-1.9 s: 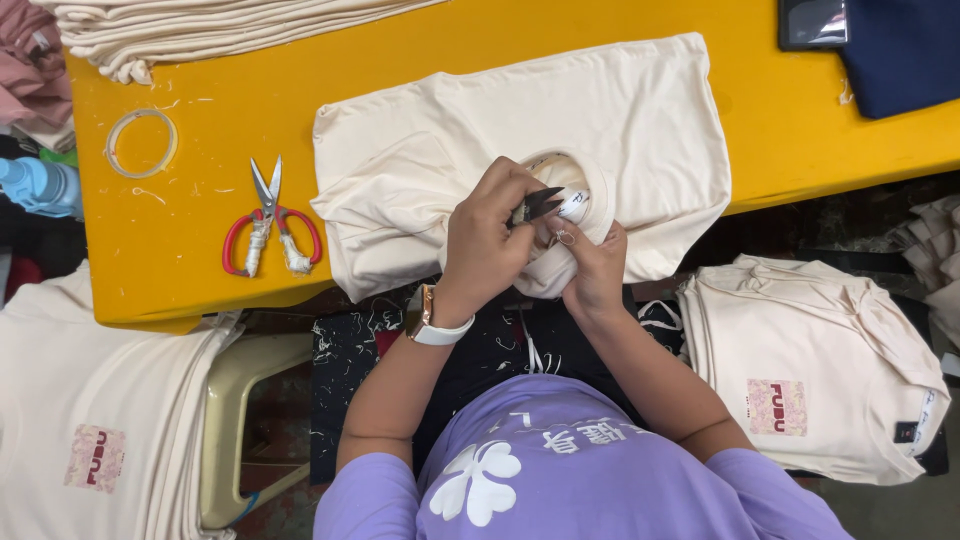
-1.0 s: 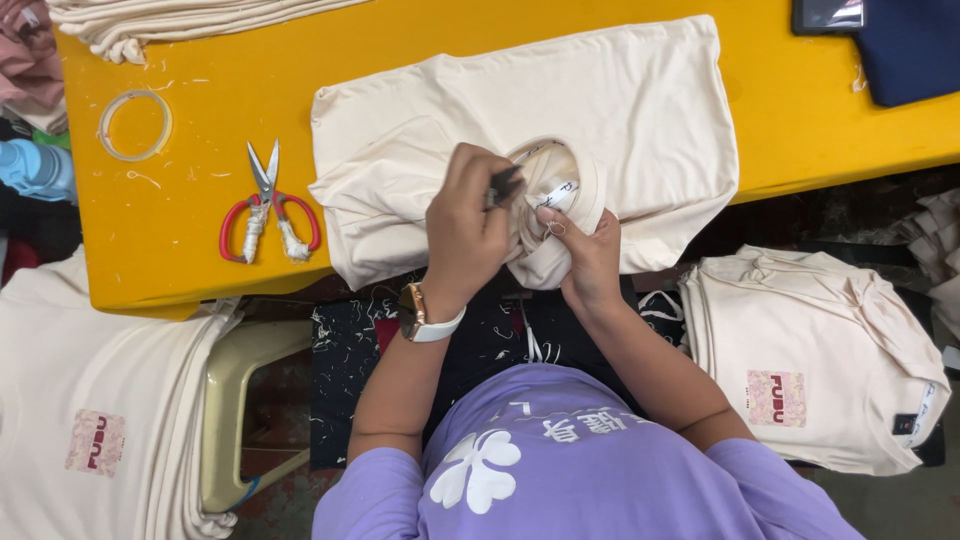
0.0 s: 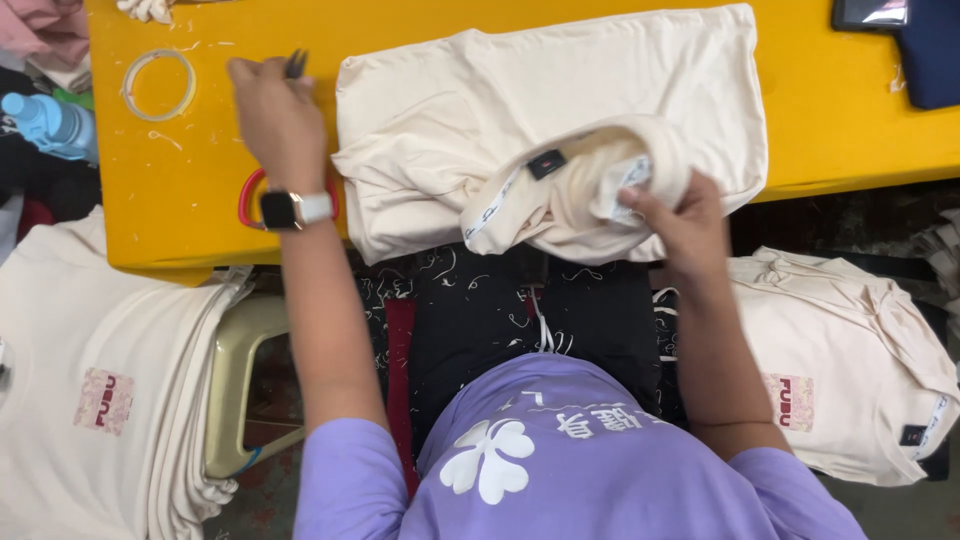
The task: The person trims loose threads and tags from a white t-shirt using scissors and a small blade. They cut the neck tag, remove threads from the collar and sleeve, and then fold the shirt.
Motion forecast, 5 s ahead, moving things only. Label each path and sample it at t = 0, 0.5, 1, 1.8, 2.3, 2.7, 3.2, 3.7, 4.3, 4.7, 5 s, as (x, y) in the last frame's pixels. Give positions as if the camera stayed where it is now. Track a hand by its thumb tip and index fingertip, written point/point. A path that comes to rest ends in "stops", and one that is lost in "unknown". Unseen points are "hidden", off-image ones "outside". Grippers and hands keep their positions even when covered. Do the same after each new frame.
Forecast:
cream FUBU t-shirt: (552, 135) (552, 144) (537, 135) (543, 143) (537, 143) (531, 146) (532, 153) (532, 151) (628, 147) (557, 129) (555, 126)
black thread snips: (295, 66) (260, 114) stops
left hand: (306, 82)/(293, 70) (528, 216)/(494, 210) (494, 143)/(536, 171) (438, 194)/(435, 158) (392, 140)/(399, 115) (471, 194)/(465, 147) (479, 197)/(471, 162) (496, 206)/(506, 177) outside outside (761, 102)/(716, 15)
right hand: (628, 191)/(633, 174) (715, 152)/(732, 142) (562, 223)/(553, 220) (510, 196)/(477, 179) (531, 225)/(516, 224) (534, 248)/(536, 219) (497, 255)/(507, 255) (603, 158)/(606, 99) (902, 215)/(900, 168) (893, 16)/(889, 42) (837, 45)/(857, 40)

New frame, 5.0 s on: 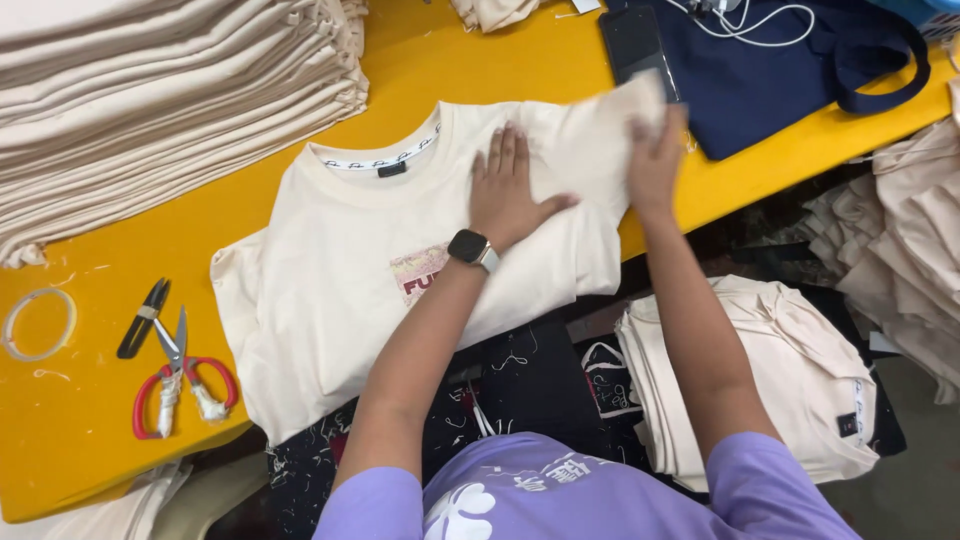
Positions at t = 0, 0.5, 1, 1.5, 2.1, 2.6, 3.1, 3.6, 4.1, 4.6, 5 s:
cream FUBU t-shirt: (427, 247) (435, 246) (403, 261) (396, 264) (395, 258) (389, 270) (389, 277) (392, 279) (401, 291) (390, 296) (384, 289)
left hand: (581, 193)/(525, 132) (577, 273)/(559, 223) (368, 254)/(321, 224) (377, 311)/(365, 304) (365, 299)/(333, 276) (333, 350)/(324, 346) (345, 351)/(341, 321) (342, 381)/(325, 331) (366, 408)/(380, 366) (334, 372)/(356, 350) (370, 364)/(390, 335)
right hand: (630, 130)/(642, 123) (615, 131)/(633, 122) (468, 226)/(441, 205) (410, 291)/(408, 275) (416, 280)/(390, 274) (484, 315)/(499, 316) (542, 305)/(516, 303) (555, 300)/(535, 307) (579, 283)/(509, 259) (576, 298)/(511, 307) (533, 339)/(467, 300)

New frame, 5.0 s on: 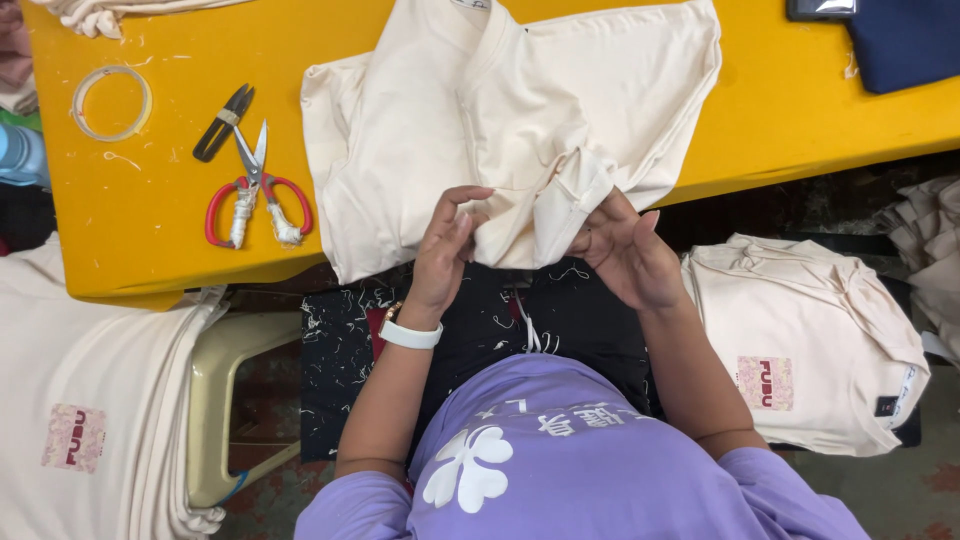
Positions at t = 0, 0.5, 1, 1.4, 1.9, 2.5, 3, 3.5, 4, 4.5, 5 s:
red-handled scissors: (257, 181) (257, 181) (257, 181) (262, 195) (488, 176) (498, 238) (505, 240) (508, 235) (505, 238) (508, 239) (500, 224)
left hand: (462, 213)/(484, 191) (566, 181)/(540, 95) (287, 207)/(233, 206) (274, 232)/(242, 212) (503, 211)/(493, 174) (492, 273)/(486, 242) (496, 278)/(496, 247) (501, 273)/(505, 243) (496, 279)/(493, 250) (499, 280)/(500, 252) (504, 259)/(503, 229)
right hand: (657, 214)/(581, 167) (649, 127)/(636, 132) (547, 205)/(559, 187) (507, 170)/(510, 120) (522, 175)/(558, 111) (537, 203)/(579, 131) (536, 204)/(577, 135) (534, 206)/(573, 138) (541, 201)/(577, 133) (538, 204)/(576, 141) (536, 211)/(572, 148)

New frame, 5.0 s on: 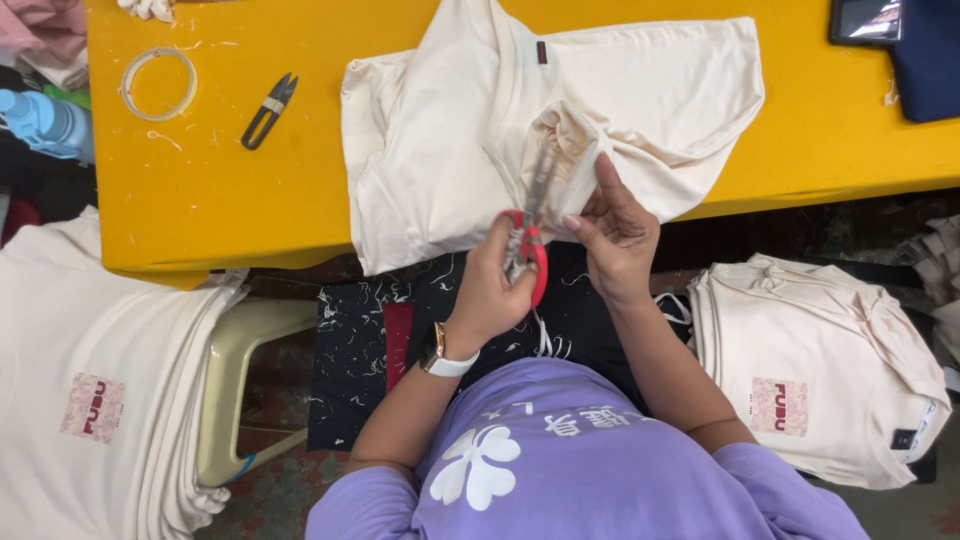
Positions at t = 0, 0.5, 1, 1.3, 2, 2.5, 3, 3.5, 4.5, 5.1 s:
red-handled scissors: (530, 228) (507, 215) (519, 259) (524, 256) (494, 209) (487, 255) (507, 261) (524, 258) (530, 253) (537, 252)
left hand: (531, 263)/(532, 233) (551, 237)/(525, 219) (507, 294)/(507, 273) (510, 292)/(511, 271) (539, 228)/(509, 208) (523, 271)/(500, 257) (506, 298)/(499, 270) (513, 296)/(514, 266) (514, 295)/(519, 274) (526, 294)/(526, 269)
right hand: (565, 218)/(607, 158) (565, 230)/(593, 163) (564, 222)/(607, 151) (562, 221)/(606, 152) (542, 235)/(569, 179) (553, 210)/(573, 156) (551, 227)/(589, 164) (552, 233)/(589, 172) (556, 233)/(586, 179) (567, 222)/(596, 178)

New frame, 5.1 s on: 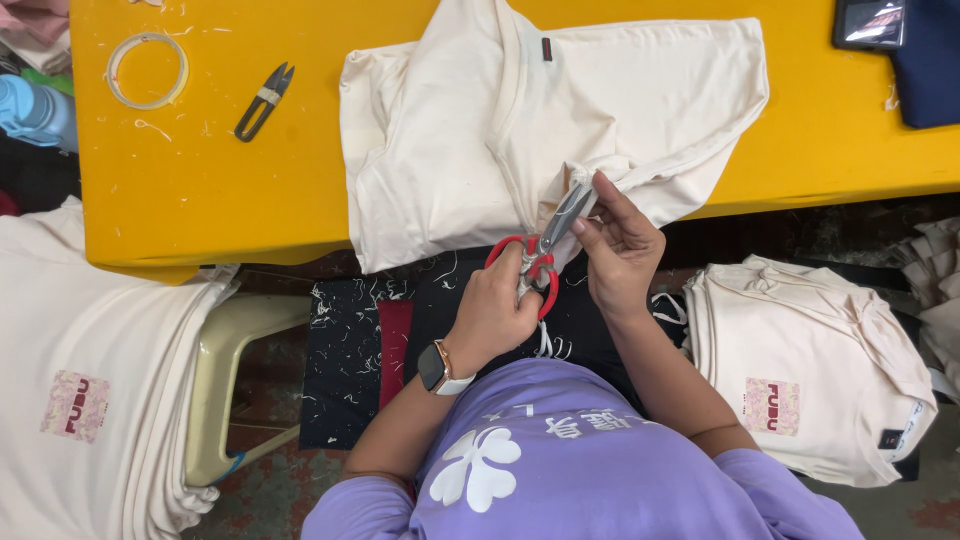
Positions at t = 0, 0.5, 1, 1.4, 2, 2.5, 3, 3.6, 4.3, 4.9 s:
red-handled scissors: (540, 251) (532, 250) (529, 247) (527, 244) (513, 227) (524, 243) (522, 257) (526, 256) (526, 250) (528, 178)
left hand: (527, 293)/(529, 268) (520, 291)/(523, 264) (518, 287)/(518, 260) (522, 283)/(525, 250) (546, 250)/(523, 225) (557, 262)/(533, 245) (515, 300)/(513, 270) (514, 299)/(516, 270) (520, 293)/(522, 266) (549, 208)/(537, 177)
right hand: (571, 221)/(602, 177) (564, 225)/(595, 182) (557, 231)/(601, 179) (558, 233)/(599, 186) (553, 233)/(599, 169) (582, 220)/(616, 166) (570, 221)/(605, 164) (570, 222)/(609, 162) (568, 218)/(602, 164) (560, 228)/(594, 168)

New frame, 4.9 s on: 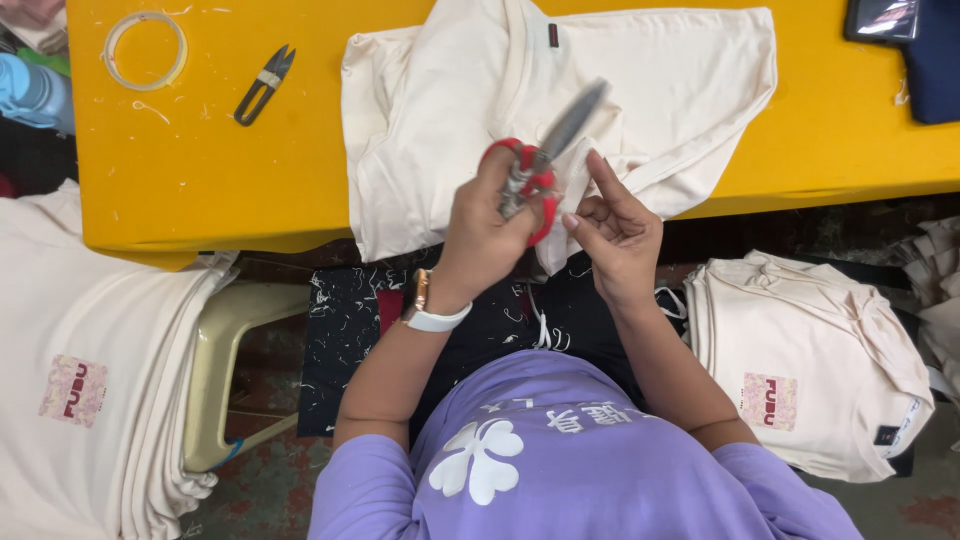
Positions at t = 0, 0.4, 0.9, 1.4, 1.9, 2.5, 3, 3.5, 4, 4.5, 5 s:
cream FUBU t-shirt: (535, 118) (533, 120) (537, 115) (538, 114) (539, 113) (590, 107) (583, 105) (568, 98) (550, 97) (559, 101) (559, 101)
red-handled scissors: (537, 162) (532, 166) (514, 168) (480, 198) (477, 219) (212, 97) (148, 149) stops
thin clear tape roll: (146, 51) (146, 51) (146, 51) (146, 51) (146, 51) (146, 51) (146, 51) (146, 51) (146, 51) (144, 49) (470, 75)
left hand: (554, 196)/(543, 165) (546, 197)/(536, 168) (539, 201)/(523, 179) (473, 229)/(472, 199) (449, 253)/(459, 228) (238, 121)/(237, 107) (405, 17)/(371, 17) (315, 34)/outside (252, 9)/outside (142, 71)/(139, 64) (459, 110)/(436, 94)
right hand: (564, 218)/(600, 157) (562, 222)/(595, 164) (555, 225)/(580, 163) (558, 220)/(582, 158) (554, 221)/(577, 158) (875, 158)/(929, 134) outside (414, 93)/outside (387, 117)/(421, 10) (443, 60)/(441, 44) (469, 104)/(463, 77)

